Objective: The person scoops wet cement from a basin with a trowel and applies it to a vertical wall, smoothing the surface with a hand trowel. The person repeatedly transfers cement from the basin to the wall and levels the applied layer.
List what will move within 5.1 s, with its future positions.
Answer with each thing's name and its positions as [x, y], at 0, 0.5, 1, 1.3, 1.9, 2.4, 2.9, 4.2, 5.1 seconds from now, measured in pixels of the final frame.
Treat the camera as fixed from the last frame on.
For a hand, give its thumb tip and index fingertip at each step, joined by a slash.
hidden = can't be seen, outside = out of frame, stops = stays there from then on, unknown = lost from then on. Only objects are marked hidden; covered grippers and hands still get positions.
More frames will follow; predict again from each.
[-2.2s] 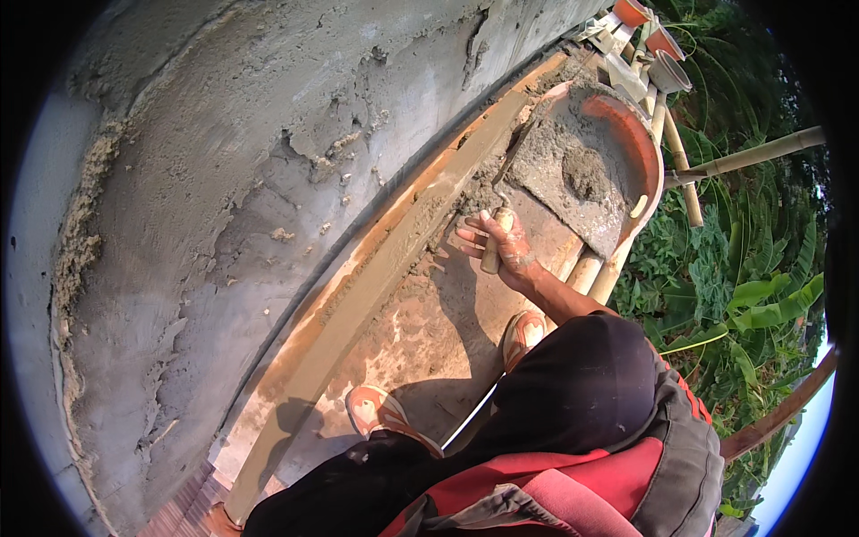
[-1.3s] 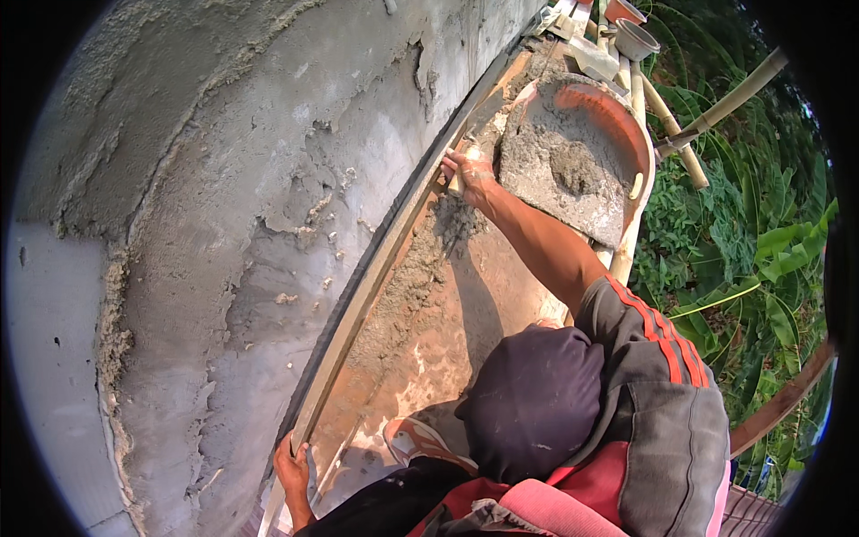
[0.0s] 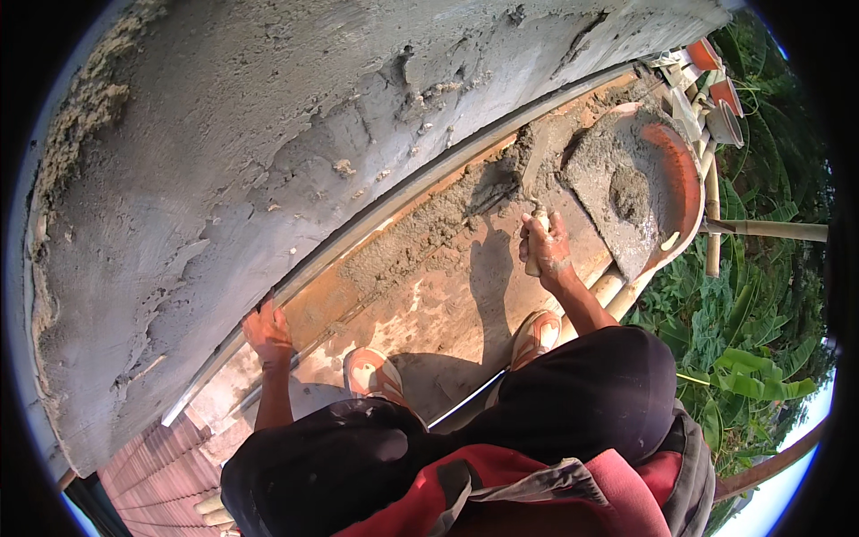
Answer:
hand trowel with wooden handle: [538, 175] [524, 182] [505, 183] [512, 174] [492, 208] [368, 293] [536, 216] [573, 242] [573, 243]
long metal straightedge: [372, 219] [403, 197] [407, 186] [401, 188] [344, 233] stops
long thin steel rod: [352, 315] [352, 315] [352, 315] [352, 315] [352, 315] [352, 315] [352, 315] [352, 315] [385, 284]
left hand: [276, 311]/[267, 293] [293, 314]/[278, 291] [279, 315]/[269, 297] [286, 310]/[275, 306] [265, 309]/[278, 307] [259, 328]/[267, 330] [313, 347]/[306, 344] [311, 338]/[309, 328] [349, 324]/[339, 316]
right hand: [524, 215]/[534, 222] [531, 207]/[527, 214] [514, 193]/[511, 203] [523, 180]/[519, 190] [518, 251]/[518, 248] [414, 320]/[424, 302] [566, 254]/[564, 244] [575, 276]/[580, 265] [574, 273]/[577, 266]

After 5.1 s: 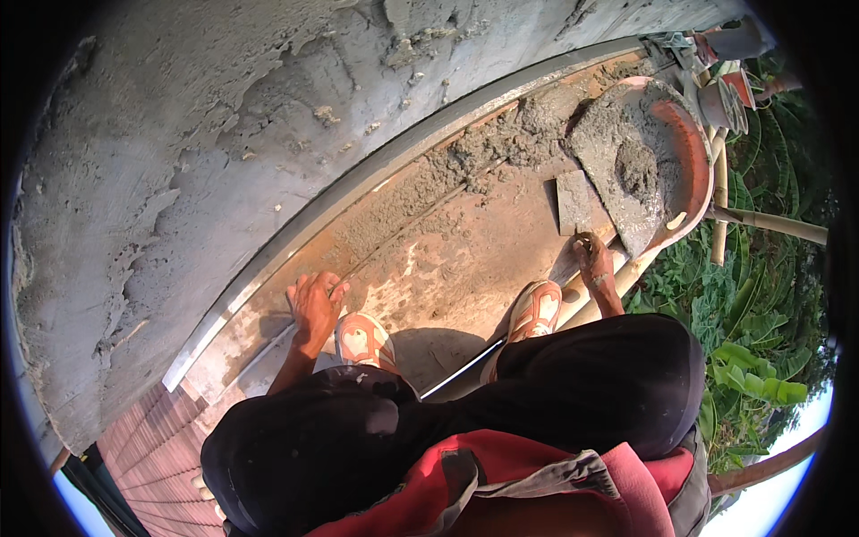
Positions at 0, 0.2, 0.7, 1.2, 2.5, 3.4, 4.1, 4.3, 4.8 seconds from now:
long thin steel rod: [378, 248] [411, 223] [304, 275] [285, 335] [241, 395] [242, 393] [246, 399] [249, 396] [252, 400]
left hand: [342, 289]/[331, 282] [326, 287]/[319, 285] [245, 354]/[241, 368] [244, 392]/[232, 394] [236, 402]/[238, 399] [276, 383]/[262, 384] [283, 374]/[271, 361] [283, 371]/[269, 362] [267, 390]/[270, 377]
right hand: [576, 244]/[579, 237] [574, 245]/[576, 238] [576, 148]/[577, 119] [528, 143]/[529, 133] [428, 202]/[399, 181] [280, 349]/[294, 325] [286, 351]/[278, 338] [292, 347]/[281, 331] [303, 349]/[295, 320]

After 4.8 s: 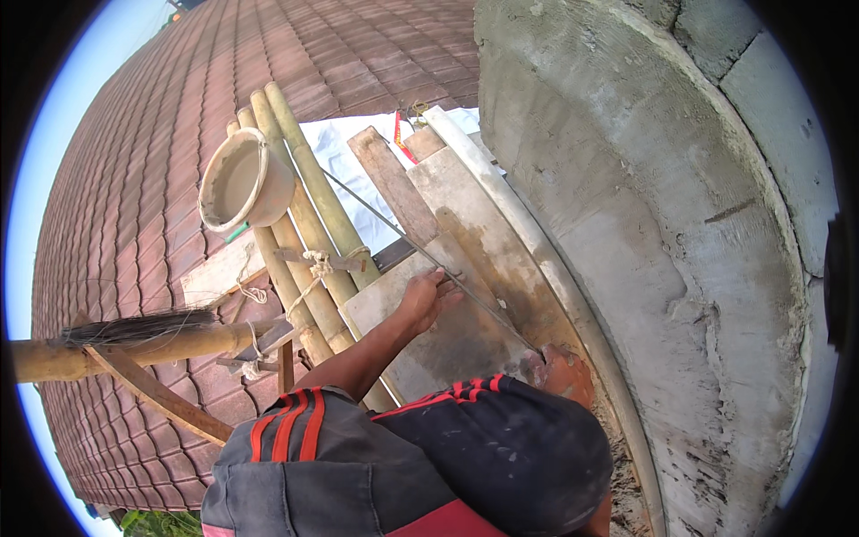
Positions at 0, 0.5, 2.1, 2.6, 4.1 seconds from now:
long thin steel rod: [491, 313] [501, 301] [504, 208] [498, 204] hidden
left hand: [440, 267]/[451, 269] [445, 236]/[452, 229] [347, 166]/[350, 162] [352, 159]/[356, 156] [505, 316]/[522, 316]
right hand: [527, 369]/[548, 359] [527, 353]/[541, 367] [584, 360]/[584, 353] [583, 361]/[586, 355] [523, 528]/[522, 536]

